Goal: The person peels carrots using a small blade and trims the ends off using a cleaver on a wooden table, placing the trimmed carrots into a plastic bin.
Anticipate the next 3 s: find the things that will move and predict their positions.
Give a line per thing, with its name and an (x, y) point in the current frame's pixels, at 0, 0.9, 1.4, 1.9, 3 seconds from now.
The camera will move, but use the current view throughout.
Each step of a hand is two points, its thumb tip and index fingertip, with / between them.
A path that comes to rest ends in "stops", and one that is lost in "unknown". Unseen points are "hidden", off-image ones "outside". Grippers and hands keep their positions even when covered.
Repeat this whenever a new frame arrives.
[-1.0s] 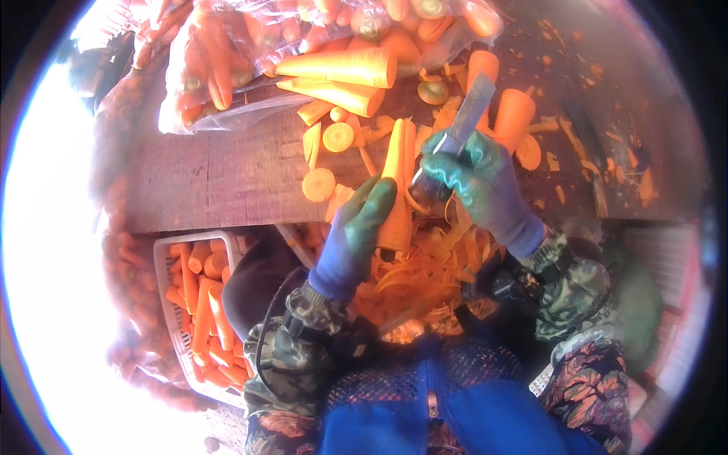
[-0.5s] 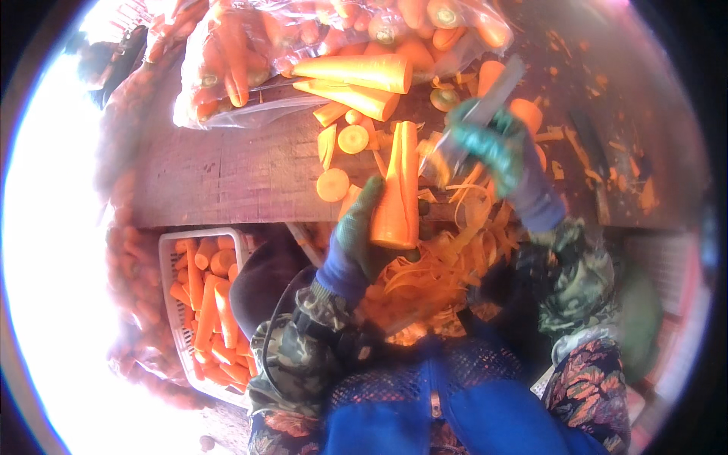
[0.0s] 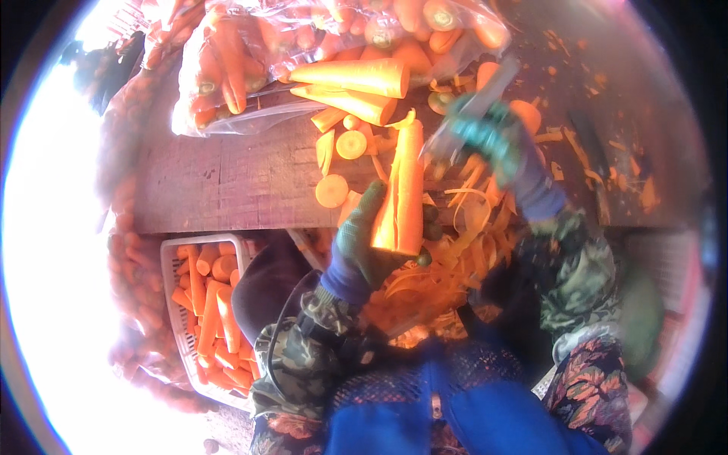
large tapered carrot: (402, 192) (431, 203) (405, 164) (408, 209) (424, 206)
metal peeling blade: (473, 110) (529, 82) (462, 135) (475, 135) (509, 99)
left hand: (369, 190)/(414, 197) (393, 193)/(433, 209) (428, 198)/(429, 185) (432, 225)/(437, 220) (439, 234)/(417, 193)
right hand: (454, 132)/(441, 120) (491, 89)/(486, 84) (440, 150)/(435, 150) (467, 149)/(456, 138) (485, 109)/(476, 99)

